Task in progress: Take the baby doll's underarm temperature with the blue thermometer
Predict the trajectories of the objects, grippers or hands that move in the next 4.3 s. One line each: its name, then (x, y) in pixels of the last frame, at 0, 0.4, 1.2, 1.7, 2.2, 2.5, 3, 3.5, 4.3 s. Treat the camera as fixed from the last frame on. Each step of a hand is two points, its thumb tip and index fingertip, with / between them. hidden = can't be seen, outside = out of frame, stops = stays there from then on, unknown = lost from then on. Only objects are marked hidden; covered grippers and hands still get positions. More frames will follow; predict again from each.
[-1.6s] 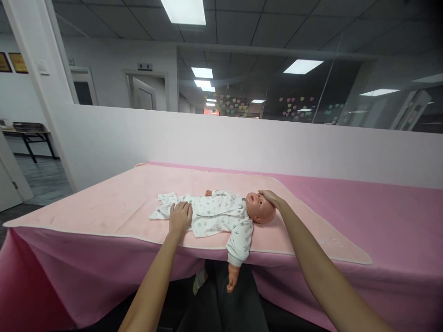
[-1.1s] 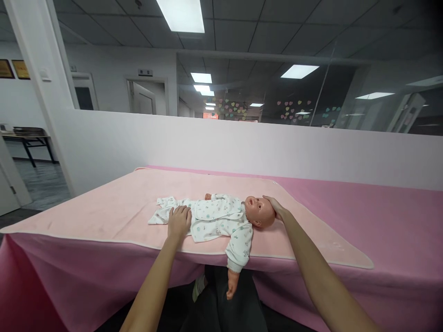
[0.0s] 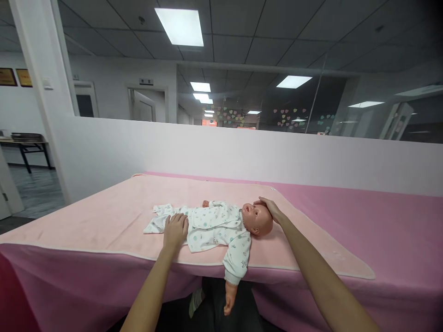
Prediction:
blue-tipped thermometer: hidden hidden hidden hidden hidden hidden hidden (249, 210) (267, 242)
left hand: (188, 220)/(189, 218) (187, 220)/(189, 218) (187, 220)/(189, 218) (201, 214)/(206, 209) (221, 206)/(221, 211) (219, 205)/(220, 208) (219, 205)/(220, 208) (234, 224)/(235, 220) (232, 223)/(235, 219)
right hand: (259, 200)/(256, 204) (265, 208)/(255, 211) (269, 211)/(256, 211) (273, 215)/(267, 216) (271, 217)/(268, 214) (225, 212)/(220, 212) (231, 211)/(229, 212) (267, 220)/(259, 229) (284, 248)/(281, 245)

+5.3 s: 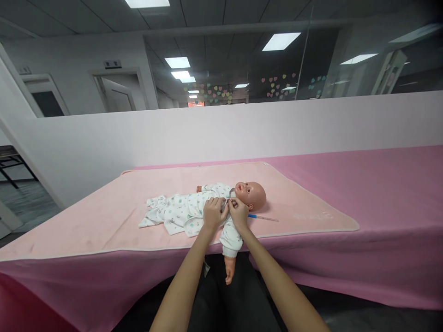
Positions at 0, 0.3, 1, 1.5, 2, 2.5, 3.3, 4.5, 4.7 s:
left hand: (227, 204)/(226, 201) (227, 204)/(229, 197) (227, 202)/(227, 200) (226, 202)/(226, 199) (224, 203)/(226, 203) (225, 202)/(224, 202) (223, 201)/(225, 198) (213, 204)/(216, 199) (213, 203)/(216, 199)
right hand: (230, 200)/(228, 202) (229, 200)/(229, 201) (231, 199)/(228, 199) (230, 200)/(228, 200) (231, 199)/(228, 199) (229, 201)/(229, 202) (229, 200)/(228, 202) (222, 207)/(217, 204) (221, 204)/(217, 202)

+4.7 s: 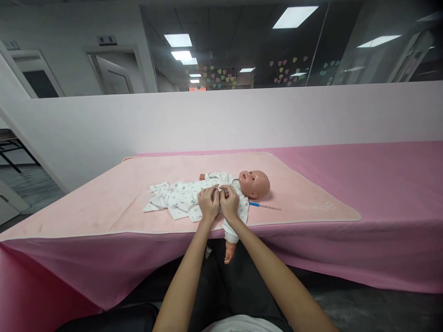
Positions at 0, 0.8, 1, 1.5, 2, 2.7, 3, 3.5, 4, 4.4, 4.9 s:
left hand: (216, 191)/(219, 186) (220, 193)/(222, 188) (219, 193)/(221, 188) (217, 192)/(218, 192) (215, 193)/(216, 194) (210, 195)/(213, 196) (213, 192)/(214, 190) (214, 190)/(215, 190) (209, 189)/(213, 194) (183, 193)/(189, 200) (200, 197)/(204, 192)
right hand: (225, 192)/(220, 189) (224, 191)/(218, 188) (223, 191)/(219, 189) (223, 191)/(218, 190) (221, 191)/(216, 190) (220, 191)/(216, 190) (222, 191)/(218, 189) (223, 189)/(220, 186) (222, 189)/(219, 186) (225, 189)/(222, 188) (209, 196)/(207, 192)

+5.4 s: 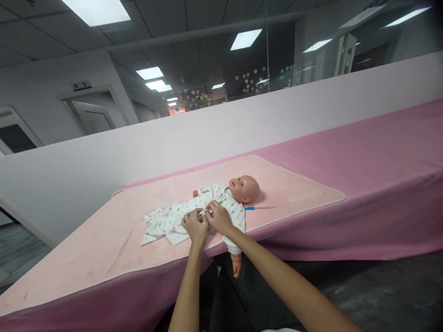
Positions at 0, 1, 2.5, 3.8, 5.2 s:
left hand: (203, 216)/(204, 211) (203, 213)/(203, 210) (187, 219)/(187, 214) (205, 212)/(204, 208) (188, 218)/(191, 212)
right hand: (208, 211)/(206, 211) (207, 209)/(206, 210) (209, 207)/(209, 208) (212, 204)/(211, 205) (271, 202)/(270, 205)

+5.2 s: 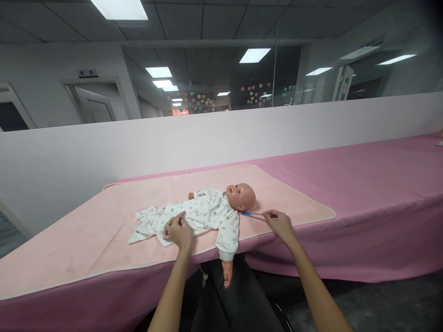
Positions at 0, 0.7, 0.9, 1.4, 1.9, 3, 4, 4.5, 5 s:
blue-tipped thermometer: (257, 215) (256, 211) (255, 210) (255, 210) (240, 201) (235, 210) (230, 213) (229, 217) (233, 192)
right hand: (265, 212)/(264, 215) (257, 200)/(262, 206) (257, 198)/(261, 205) (258, 201)/(260, 205) (246, 175)/(261, 180) (238, 194)/(254, 198) (233, 192)/(250, 200) (231, 197)/(247, 203) (230, 193)/(245, 198)

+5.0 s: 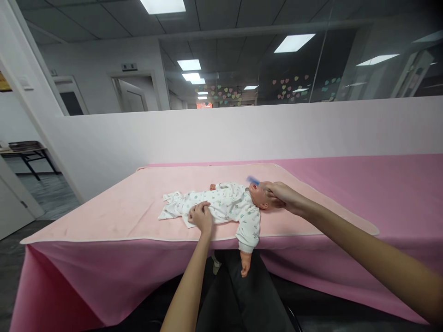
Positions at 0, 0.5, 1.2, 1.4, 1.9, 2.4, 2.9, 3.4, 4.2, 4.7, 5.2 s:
blue-tipped thermometer: (261, 186) (260, 183) (249, 199) (258, 183) (256, 183) (252, 200) (254, 201) (258, 204) (266, 203) (278, 211) (281, 215)
right hand: (257, 186)/(273, 194) (257, 186)/(272, 194) (256, 181)/(271, 191) (255, 183)/(269, 192) (254, 185)/(269, 195) (256, 188)/(264, 199) (259, 186)/(269, 197) (264, 185)/(274, 197) (272, 187)/(279, 199) (267, 194)/(272, 201) (250, 188)/(251, 189)

